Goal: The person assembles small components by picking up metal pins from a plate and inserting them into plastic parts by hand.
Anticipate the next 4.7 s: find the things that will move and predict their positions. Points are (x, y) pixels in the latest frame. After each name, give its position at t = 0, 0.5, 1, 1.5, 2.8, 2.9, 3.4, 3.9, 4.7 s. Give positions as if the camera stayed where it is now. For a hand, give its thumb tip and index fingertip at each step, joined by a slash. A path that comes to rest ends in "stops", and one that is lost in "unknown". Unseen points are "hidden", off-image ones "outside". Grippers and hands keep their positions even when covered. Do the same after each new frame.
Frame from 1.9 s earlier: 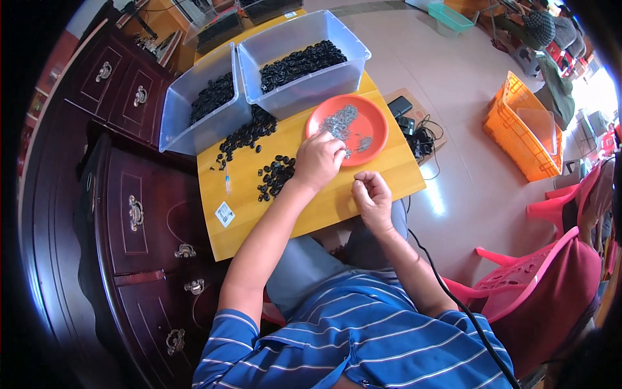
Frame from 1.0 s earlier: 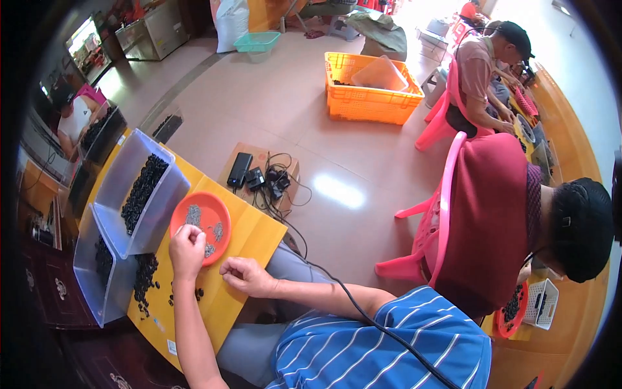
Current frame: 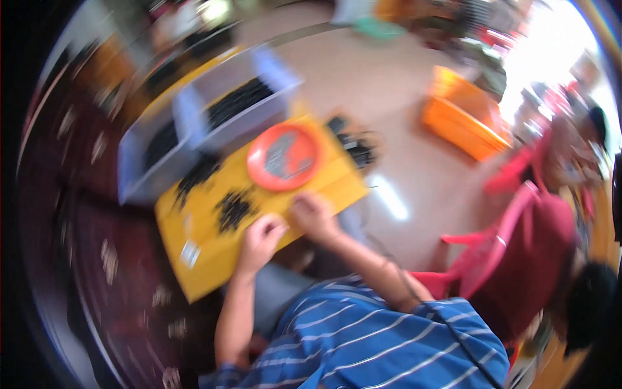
small black plastic housing: hidden hidden (284, 213) (266, 258) (275, 250) (275, 250) (277, 250) (265, 224) (267, 223)
tiny metal pin: hidden hidden hidden (261, 259) (271, 253) (273, 252) (274, 251) hidden hidden
left hand: (283, 227)/(282, 230) (286, 254)/(283, 255) (265, 252)/(264, 254) (255, 260)/(256, 261) (266, 253)/(265, 254) (266, 252)/(266, 254) (271, 252)/(270, 253) (233, 243)/(227, 233) (240, 243)/(233, 237)
right hand: (297, 207)/(297, 202) (303, 195)/(302, 191) (286, 212)/(284, 208) (268, 255)/(265, 250) (277, 249)/(278, 244) (278, 249)/(279, 244) (279, 249)/(280, 245) (266, 222)/(267, 219) (269, 221)/(270, 219)

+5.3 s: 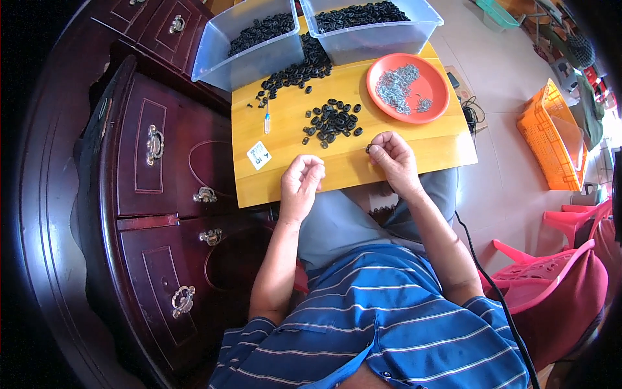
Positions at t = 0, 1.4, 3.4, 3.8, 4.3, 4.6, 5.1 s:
small black plastic housing: (368, 149) (361, 183) (360, 184) (358, 184) (358, 182) stops
left hand: (321, 168)/(318, 164) (350, 190)/(350, 174) (363, 193)/(364, 173) (360, 192)/(364, 175) (360, 193)/(364, 173) (359, 192)/(364, 171) (356, 184)/(352, 189)
right hand: (371, 148)/(373, 147) (364, 182)/(364, 179) (365, 181)/(361, 184) (368, 178)/(361, 181) stops

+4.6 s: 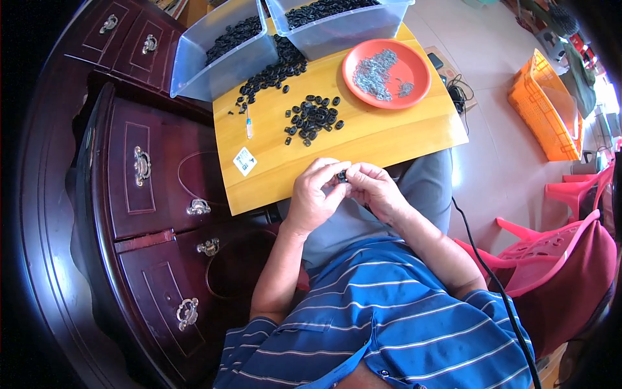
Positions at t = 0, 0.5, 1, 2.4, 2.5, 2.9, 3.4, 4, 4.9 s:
left hand: (347, 186)/(349, 165) (343, 179)/(340, 184) (344, 177)/(343, 182) (349, 182)/(347, 168) (349, 182)/(348, 168) (347, 183)/(347, 172) (349, 183)/(345, 172) (338, 185)/(341, 178) (283, 140)/(282, 128)
right hand: (352, 171)/(345, 175) (353, 169)/(348, 172) (355, 168)/(350, 170) (356, 173)/(351, 177) (356, 172)/(351, 178) (355, 175)/(350, 181) (354, 175)/(350, 180) (346, 179)/(346, 184) (358, 146)/(361, 147)

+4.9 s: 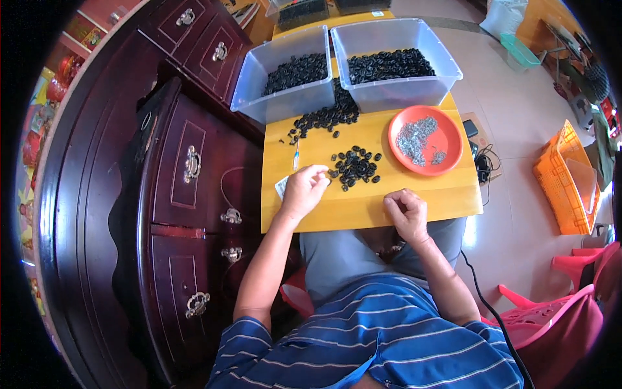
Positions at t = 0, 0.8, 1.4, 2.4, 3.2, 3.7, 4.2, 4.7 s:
left hand: (325, 180)/(325, 169) (330, 188)/(329, 185) (327, 207)/(327, 204) (333, 208)/(333, 204) (363, 227)/(362, 224) (373, 213)/(370, 216) (376, 207)/(368, 212) (387, 205)/(378, 212)
right hand: (388, 201)/(389, 203) (389, 203)/(390, 203) (446, 156)/(449, 153) (439, 139)/(443, 142) (365, 228)/(370, 223) (379, 216)/(383, 214) (388, 217)/(394, 212) (397, 219)/(400, 215)

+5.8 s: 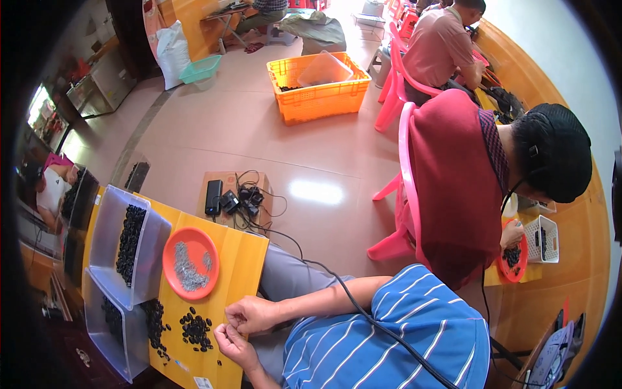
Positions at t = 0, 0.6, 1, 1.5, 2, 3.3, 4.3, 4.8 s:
small black plastic housing: (219, 363) (219, 363) (219, 363) (219, 363) (219, 363) hidden (222, 341) (224, 341)
left hand: (227, 325)/(230, 329) (231, 343)/(232, 344) (230, 341)/(232, 343) (231, 345)/(233, 346) (237, 378)/(240, 379) (252, 383)/(252, 382) (219, 355)/(218, 353) (222, 349)/(223, 348)
right hand: (238, 328)/(240, 324) (198, 272)/(197, 269) (199, 257)/(196, 253) (191, 263)/(190, 263) (220, 349)/(216, 347) (220, 346)/(218, 343) (224, 337)/(220, 337) (225, 337)/(220, 333)

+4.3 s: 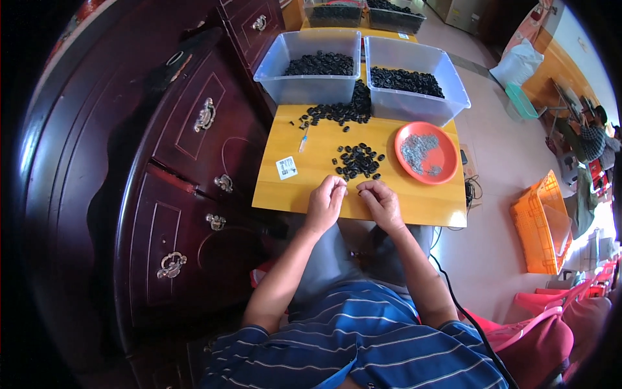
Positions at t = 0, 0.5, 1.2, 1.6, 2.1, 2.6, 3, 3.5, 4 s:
tiny metal pin: (347, 187) (354, 194) (355, 194) (353, 195) (355, 195) (356, 196) (355, 195) hidden hidden
left hand: (342, 188)/(343, 187) (350, 191)/(350, 192) (351, 193)/(350, 193) (349, 192)/(349, 192) (352, 193)/(351, 193) (351, 194)/(351, 194) (352, 194)/(351, 194) (339, 178)/(340, 164) (342, 176)/(338, 174)

